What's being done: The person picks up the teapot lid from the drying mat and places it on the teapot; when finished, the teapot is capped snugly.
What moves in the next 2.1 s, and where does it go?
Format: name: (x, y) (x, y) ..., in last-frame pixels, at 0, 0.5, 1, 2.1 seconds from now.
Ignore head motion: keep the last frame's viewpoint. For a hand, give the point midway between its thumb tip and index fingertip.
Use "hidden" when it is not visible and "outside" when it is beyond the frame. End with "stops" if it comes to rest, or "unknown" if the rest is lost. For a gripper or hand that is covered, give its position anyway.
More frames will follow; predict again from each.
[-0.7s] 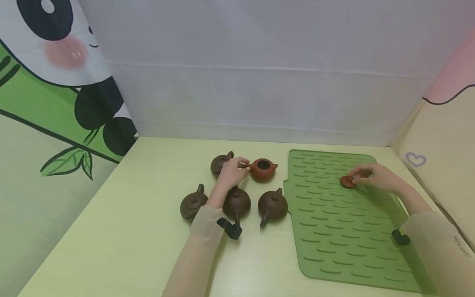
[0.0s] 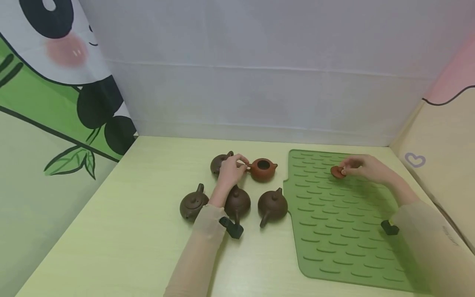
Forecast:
small reddish-brown teapot lid: (338, 172) (300, 156) (274, 153) (264, 165)
right hand: (332, 169) (295, 155) (269, 152) (259, 163)

